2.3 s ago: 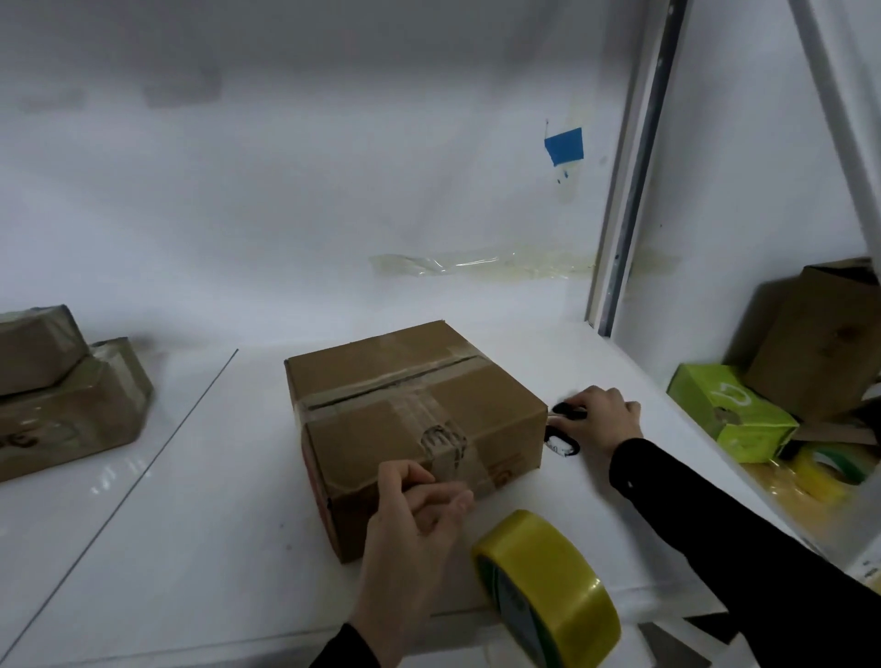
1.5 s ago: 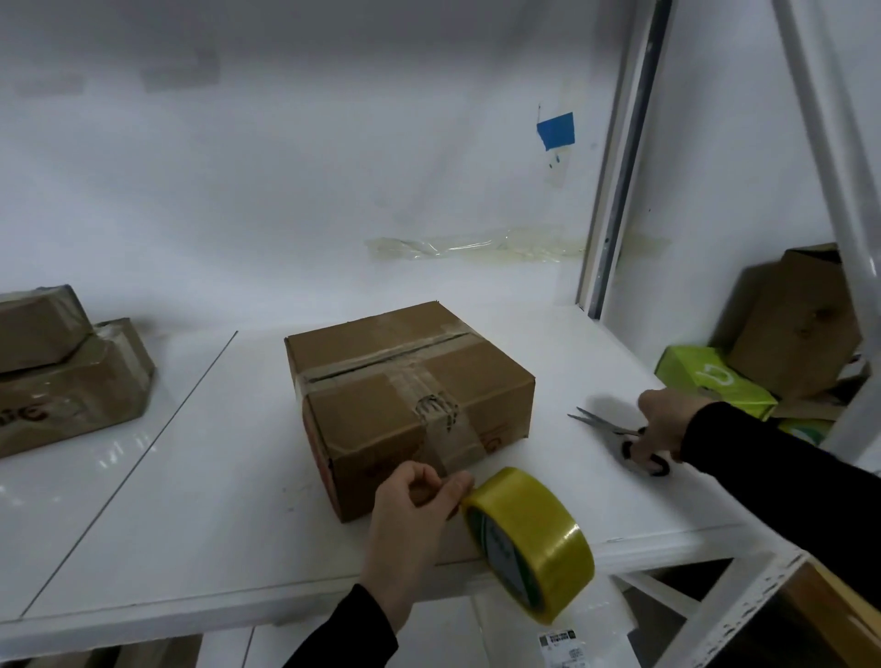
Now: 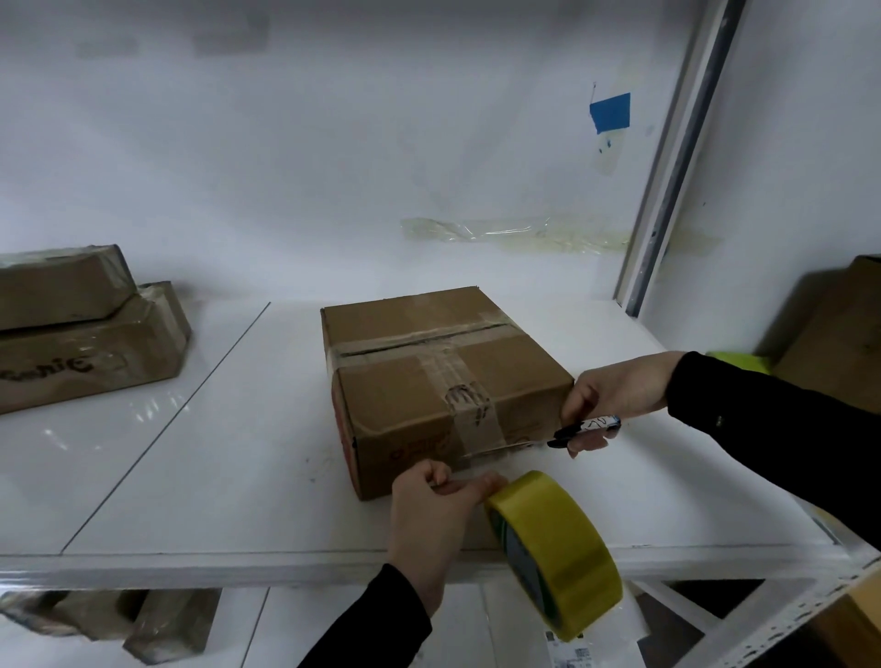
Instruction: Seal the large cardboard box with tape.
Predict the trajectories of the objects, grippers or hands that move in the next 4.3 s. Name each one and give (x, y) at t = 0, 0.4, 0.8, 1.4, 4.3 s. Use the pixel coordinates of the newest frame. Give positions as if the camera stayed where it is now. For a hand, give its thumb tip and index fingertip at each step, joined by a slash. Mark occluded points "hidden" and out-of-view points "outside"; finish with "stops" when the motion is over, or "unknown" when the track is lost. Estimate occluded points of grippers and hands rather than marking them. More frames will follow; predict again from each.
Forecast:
yellow packing tape roll: (553, 555) (553, 560) (553, 612) (568, 603) (695, 478)
black-handled scissors: (557, 439) (564, 440) (651, 467) (637, 425) (633, 417)
left hand: (503, 474)/(440, 481) (500, 479)/(444, 482) (534, 523)/(474, 498) (544, 491)/(493, 472) (504, 410)/(469, 337)
right hand: (570, 452)/(582, 459) (576, 460)/(590, 464) (674, 494)/(680, 463) (618, 411)/(623, 428) (701, 435)/(708, 445)

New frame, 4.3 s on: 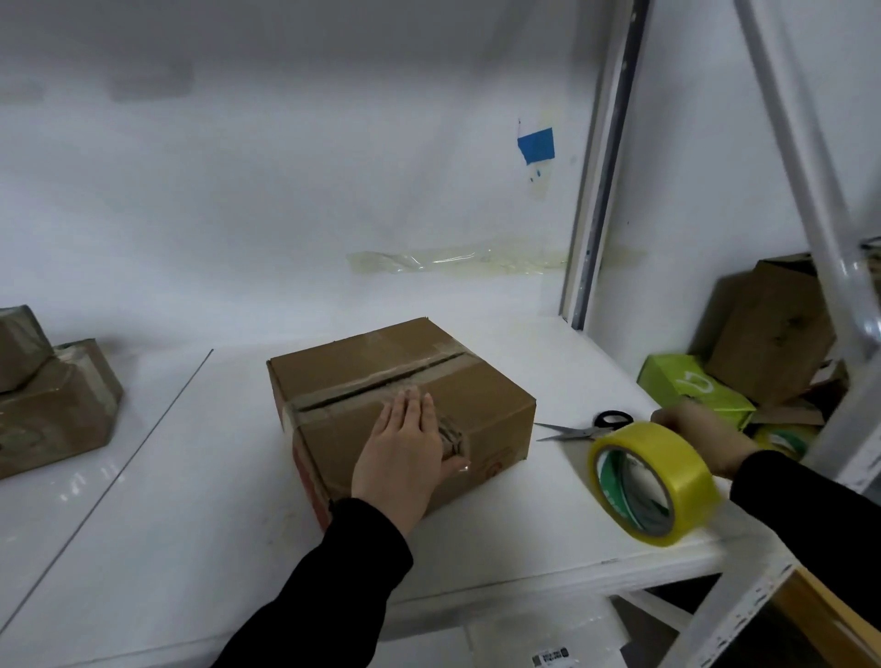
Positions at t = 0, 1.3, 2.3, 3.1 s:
left hand: (466, 441)/(424, 371) (456, 461)/(393, 446) (479, 456)/(421, 361) (592, 455)/(606, 482)
right hand: (651, 440)/(658, 450) (459, 440)/(441, 388) (565, 378)/(620, 356) (602, 468)/(643, 477)

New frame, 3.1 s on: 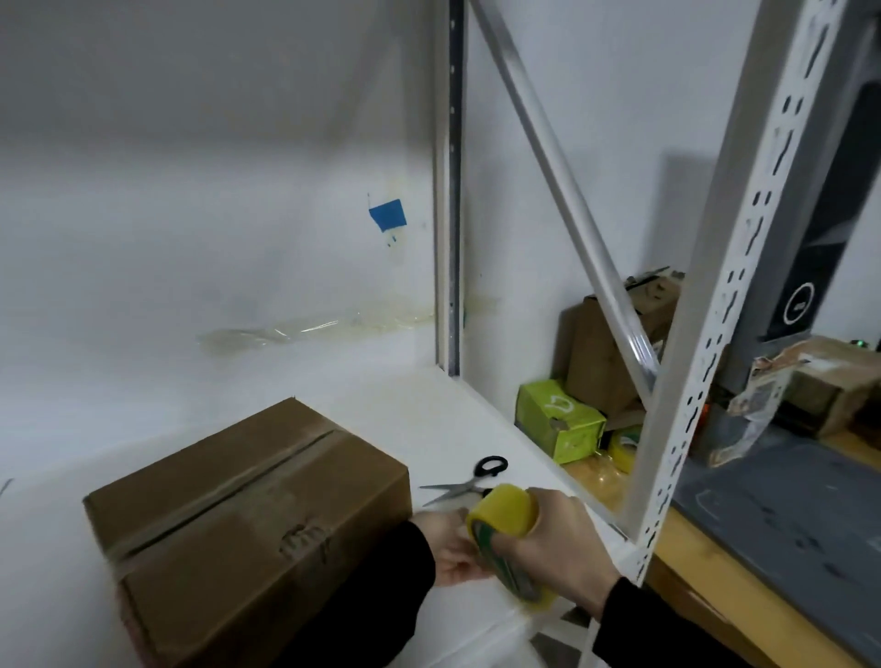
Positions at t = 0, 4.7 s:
left hand: (472, 510)/(487, 535) (262, 343)/(240, 283)

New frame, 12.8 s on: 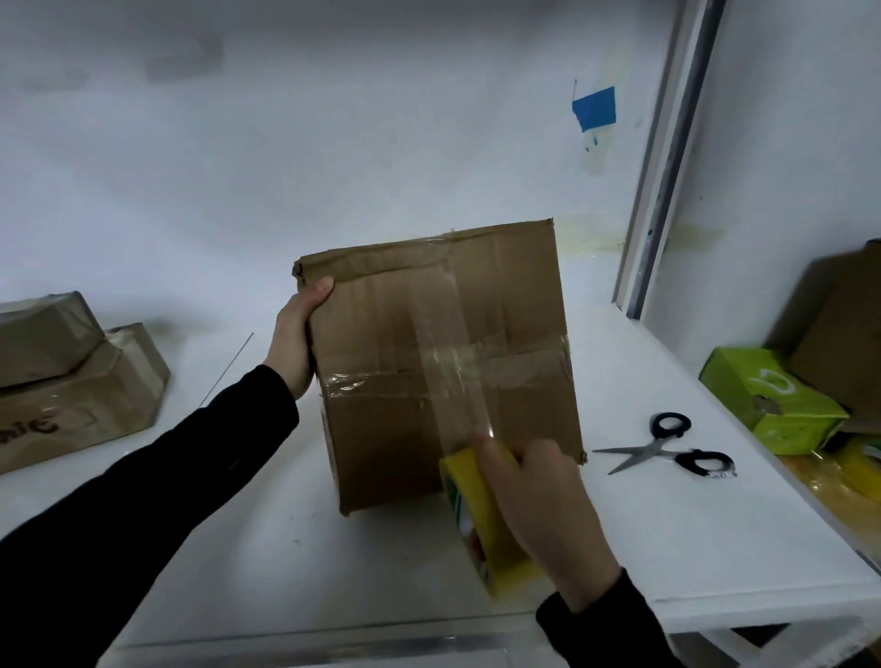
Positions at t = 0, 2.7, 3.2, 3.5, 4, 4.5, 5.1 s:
large brown cardboard box: (440, 365) (416, 377) (393, 379) (394, 361) (398, 338) (403, 385) (396, 423)
yellow packing tape roll: (485, 523) (495, 471) (448, 388) (481, 465) (435, 408) (427, 484) (445, 458)
left hand: (335, 278)/(361, 285) (314, 270)/(327, 313) (429, 308)/(442, 234) (405, 287)/(428, 233) (390, 237)/(387, 254) (366, 296)/(345, 322) (356, 317)/(352, 340)
right hand: (479, 417)/(494, 470) (495, 332)/(502, 395) (420, 333)/(417, 374) (427, 351)/(443, 413) (410, 366)/(417, 411) (407, 385)/(417, 450) (443, 349)/(468, 422)

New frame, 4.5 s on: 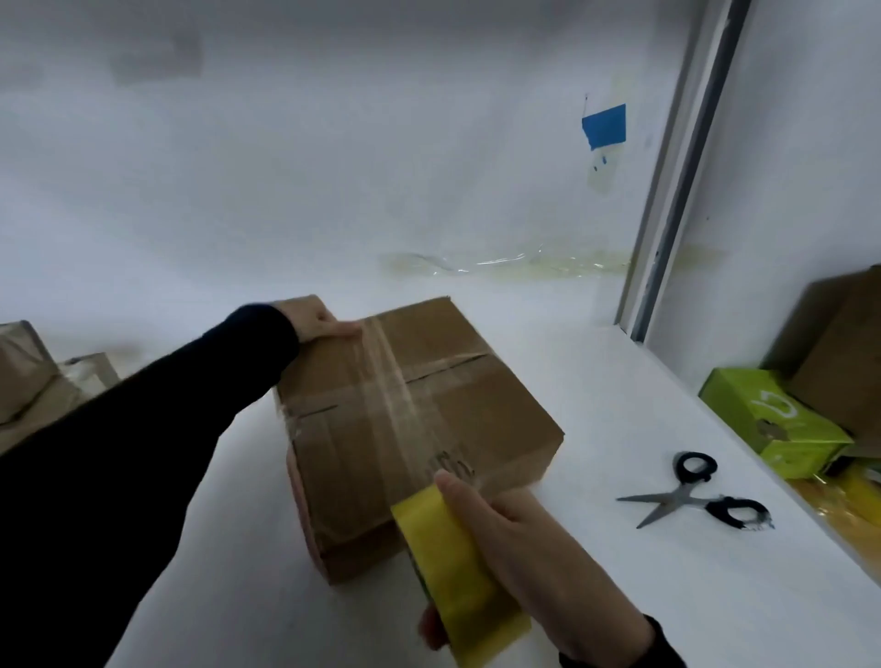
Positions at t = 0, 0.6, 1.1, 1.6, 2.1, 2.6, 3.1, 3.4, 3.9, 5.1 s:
large brown cardboard box: (413, 434) (403, 475) (416, 472) (416, 472) (416, 472) (416, 472) (437, 466) (452, 450) (436, 460) (449, 481)
yellow packing tape roll: (457, 576) (488, 559) (471, 624) (466, 633) (482, 630) (482, 626) (422, 654) outside (425, 613) outside
black-handled scissors: (690, 497) (690, 497) (690, 497) (690, 497) (690, 497) (701, 505) (722, 531) (693, 407) (434, 386) (638, 597)
left hand: (365, 325)/(340, 353) (353, 347)/(348, 372) (367, 342)/(358, 338) (459, 469)/(472, 441) (433, 594)/(435, 586) (507, 605)/(414, 538) (421, 581)/(431, 557) (432, 594)/(426, 561) (430, 545)/(432, 533) (429, 559)/(460, 587)
right hand: (431, 453)/(438, 524) (477, 415)/(513, 508) (477, 475)/(490, 560) (470, 509)/(463, 606) (794, 482)/(759, 458) (730, 518)/(708, 461) (750, 538)/(759, 525) (688, 442)/(701, 406) (433, 413)/(428, 404) (640, 629)/(727, 619)

